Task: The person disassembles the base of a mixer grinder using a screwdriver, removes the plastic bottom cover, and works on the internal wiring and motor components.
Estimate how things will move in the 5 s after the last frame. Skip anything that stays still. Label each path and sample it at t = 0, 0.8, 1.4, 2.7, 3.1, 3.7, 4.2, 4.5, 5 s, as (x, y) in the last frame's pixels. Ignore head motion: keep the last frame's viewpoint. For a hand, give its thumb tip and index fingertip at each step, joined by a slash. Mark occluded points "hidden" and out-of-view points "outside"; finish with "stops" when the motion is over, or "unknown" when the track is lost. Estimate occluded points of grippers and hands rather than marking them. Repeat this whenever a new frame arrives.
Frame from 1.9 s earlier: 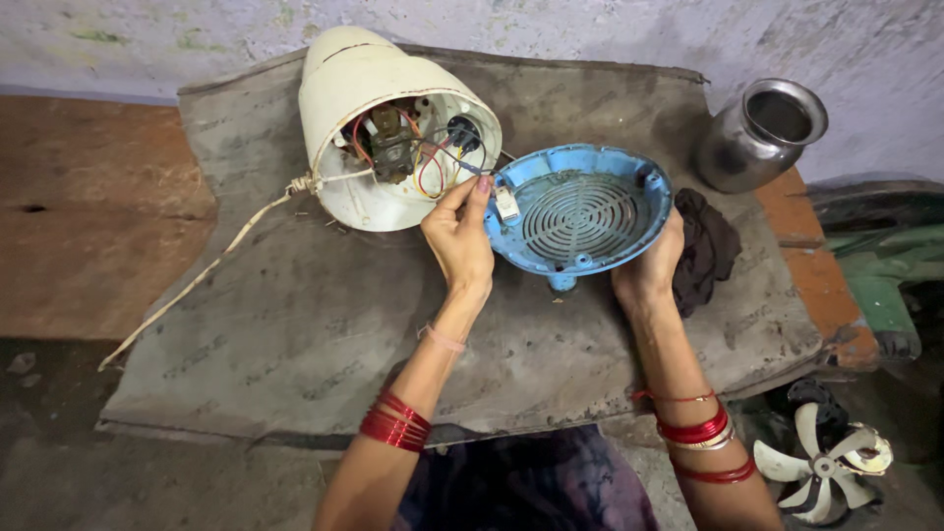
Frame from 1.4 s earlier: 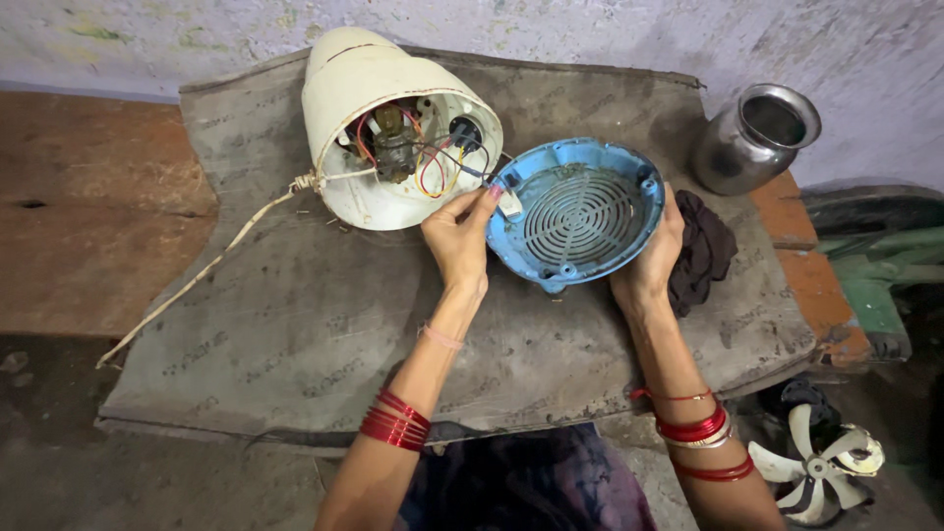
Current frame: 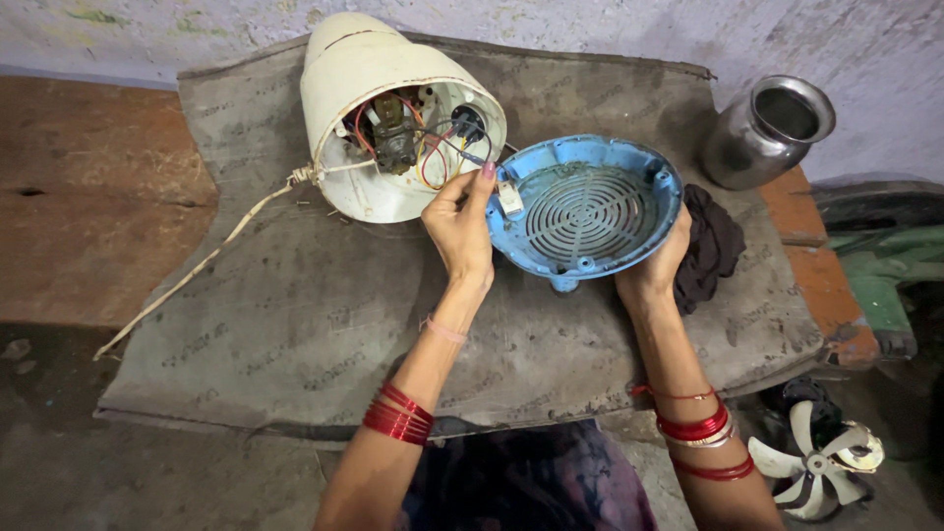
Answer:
left hand: (489, 170)/(494, 171) (489, 169)/(493, 167) (500, 179)/(501, 173) (490, 182)/(501, 162) (498, 181)/(499, 155) (503, 180)/(493, 169) (499, 173)/(495, 166) (502, 174)/(497, 160) (511, 177)/(502, 159)
right hand: (668, 187)/(640, 174) (666, 192)/(649, 179) (681, 188)/(654, 180) (677, 212)/(663, 195) (657, 236)/(657, 204) (657, 243)/(658, 206) (644, 275)/(655, 232) (649, 266)/(661, 228) (644, 267)/(655, 227)

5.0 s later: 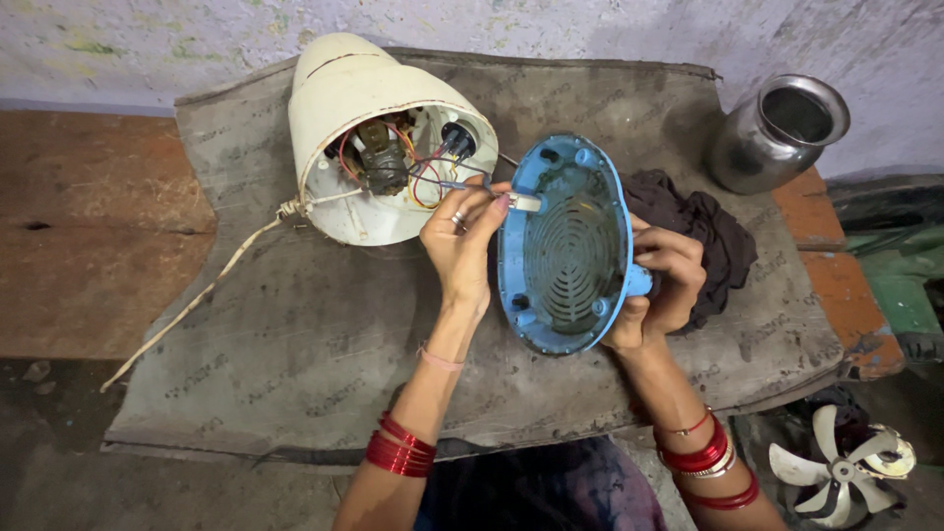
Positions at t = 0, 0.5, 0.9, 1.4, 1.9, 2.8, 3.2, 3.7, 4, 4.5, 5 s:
blue plastic vented base cover: (566, 245) (567, 248) (565, 245) (577, 235) (579, 242) (563, 238) (542, 246) (536, 271) (532, 268) (529, 279) (528, 287)
yellow-handled screwdriver: hidden hidden hidden hidden hidden (510, 191) (510, 191) (529, 198) (538, 201) (568, 269) (543, 272)
left hand: (503, 201)/(493, 182) (491, 197)/(492, 183) (487, 194)/(489, 181) (492, 201)/(490, 189) (492, 208)/(482, 199) (461, 214)/(471, 187) (452, 194)/(452, 179) (411, 191)/(453, 195) (399, 195)/(445, 202) (399, 201)/(424, 199) (436, 222)/(429, 209)
right hand: (638, 301)/(652, 254) (633, 306)/(649, 257) (641, 289)/(651, 245) (672, 247)/(667, 215) (668, 212)/(645, 198) (635, 196)/(617, 192) (625, 191)/(626, 179) (470, 239)/(454, 233) (545, 213)/(534, 187) (561, 234)/(553, 209) (524, 270)/(548, 246)

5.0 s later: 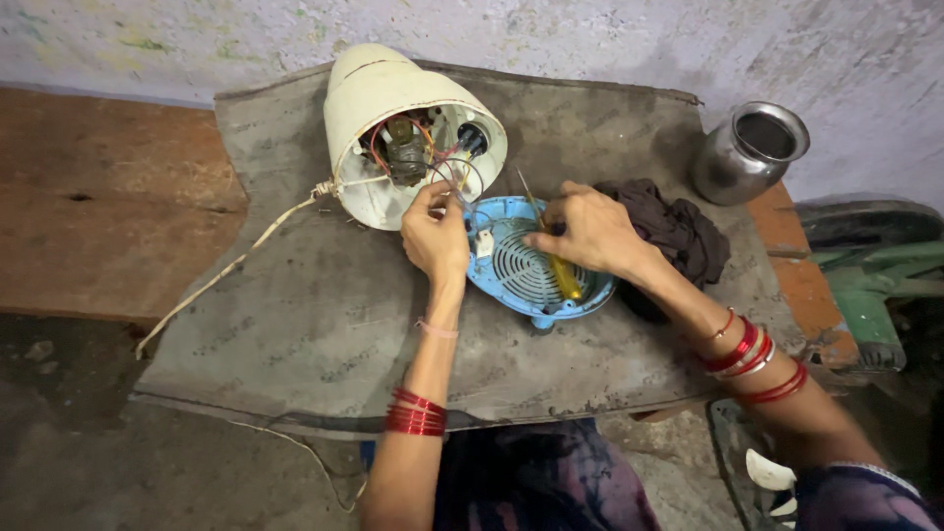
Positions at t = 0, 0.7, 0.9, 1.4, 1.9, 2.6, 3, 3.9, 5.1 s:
blue plastic vented base cover: (534, 260) (543, 260) (547, 245) (520, 259) (526, 261) stops
yellow-handled screwdriver: (550, 237) (593, 170) (603, 162) (616, 208) (624, 206) (616, 205) (614, 204) (614, 212) (637, 209)
left hand: (455, 197)/(450, 186) (467, 234)/(462, 202) (493, 214)/(506, 197) (501, 210)/(518, 208) (497, 215)/(512, 212) (498, 213)/(512, 212) (497, 215)/(513, 213) (497, 216)/(512, 214) (517, 229)/(520, 218)
right hand: (531, 241)/(552, 225) (603, 196)/(605, 166) (632, 202)/(628, 170) (649, 240)/(641, 212) (653, 243)/(645, 218) (635, 248)/(631, 222) (634, 249)/(630, 224) (634, 264)/(631, 240) (632, 269)/(624, 242)

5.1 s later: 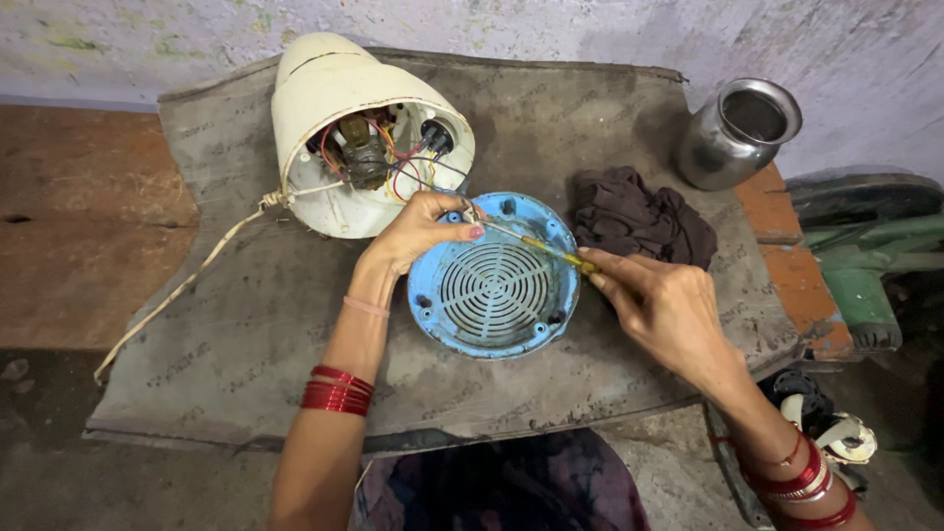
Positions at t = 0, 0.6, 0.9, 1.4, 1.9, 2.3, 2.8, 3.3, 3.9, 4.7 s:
yellow-handled screwdriver: (569, 260) (522, 235) (563, 210) (590, 184) (559, 177) stops
dark brown cloth rag: (639, 221) (639, 221) (639, 221) (639, 221) (592, 250) (567, 237) (562, 231) (566, 228) (570, 222) (558, 243)
left hand: (479, 235)/(483, 222) (474, 223)/(481, 218) (472, 221)/(477, 216) (475, 228)/(481, 194) (472, 231)/(475, 202) (469, 235)/(470, 201) (470, 238)/(461, 191) (465, 237)/(461, 198) (476, 235)/(461, 190) (475, 236)/(458, 191)
right hand: (599, 281)/(589, 252) (598, 260)/(588, 225) (627, 235)/(624, 207) (639, 195)/(633, 164) (634, 177)/(642, 166) (485, 231)/(490, 207) (564, 254)/(555, 243) (503, 243)/(487, 230) (504, 203)/(492, 185) (558, 207)/(531, 197)

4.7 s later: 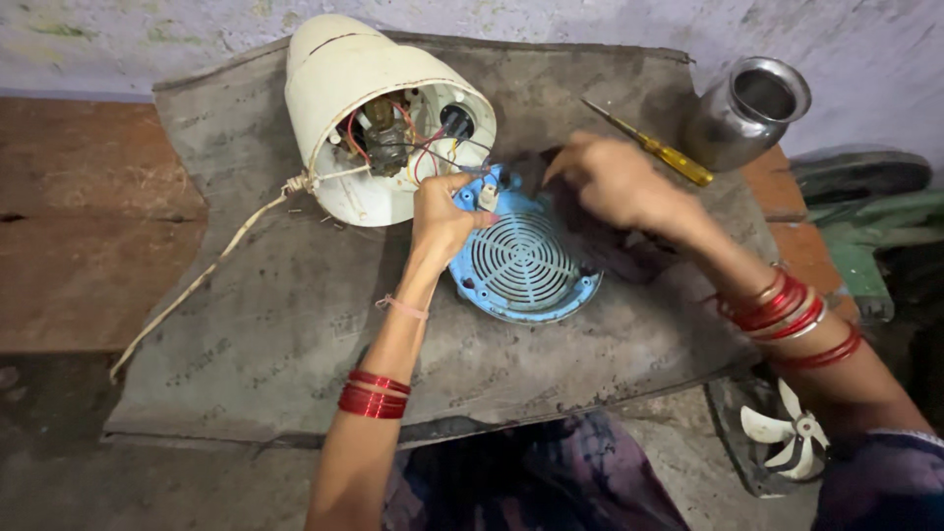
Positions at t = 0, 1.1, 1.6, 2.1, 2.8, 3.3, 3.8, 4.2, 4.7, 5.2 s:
dark brown cloth rag: (605, 221) (643, 209) (643, 209) (643, 209) (700, 149) (642, 190) (629, 193) stops
left hand: (497, 222)/(479, 176) (498, 224)/(488, 179) (498, 224)/(490, 177) (505, 204)/(495, 181) (507, 197)/(499, 179) (497, 177)/(490, 195) (507, 186)/(492, 179) stops
right hand: (584, 191)/(555, 181) (563, 198)/(532, 197) (546, 220)/(542, 203) (605, 109)/(605, 63) (794, 65)/(784, 68) (537, 183)/(536, 171) (545, 236)/(513, 222) (552, 251)/(515, 231) (524, 214)/(514, 193) (533, 217)/(520, 198)

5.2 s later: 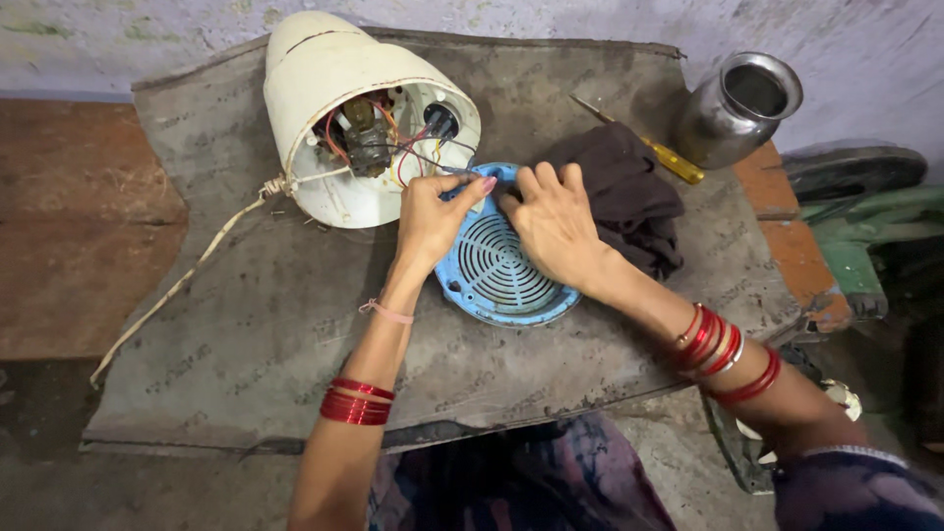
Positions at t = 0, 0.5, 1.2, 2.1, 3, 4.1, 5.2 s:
dark brown cloth rag: (619, 195) (620, 190) (616, 197) (625, 194) (620, 196) (606, 205) (603, 206)
left hand: (492, 183)/(482, 183) (493, 180)/(481, 182) (494, 185)/(482, 185) (495, 183)/(481, 186) (493, 183)/(480, 181) (454, 154)/(470, 180) (460, 155)/(471, 177)
right hand: (523, 216)/(509, 197) (533, 208)/(512, 191) (529, 224)/(516, 199) (539, 223)/(525, 208) (534, 234)/(501, 215) (511, 274)/(482, 260) (472, 230)/(469, 224)

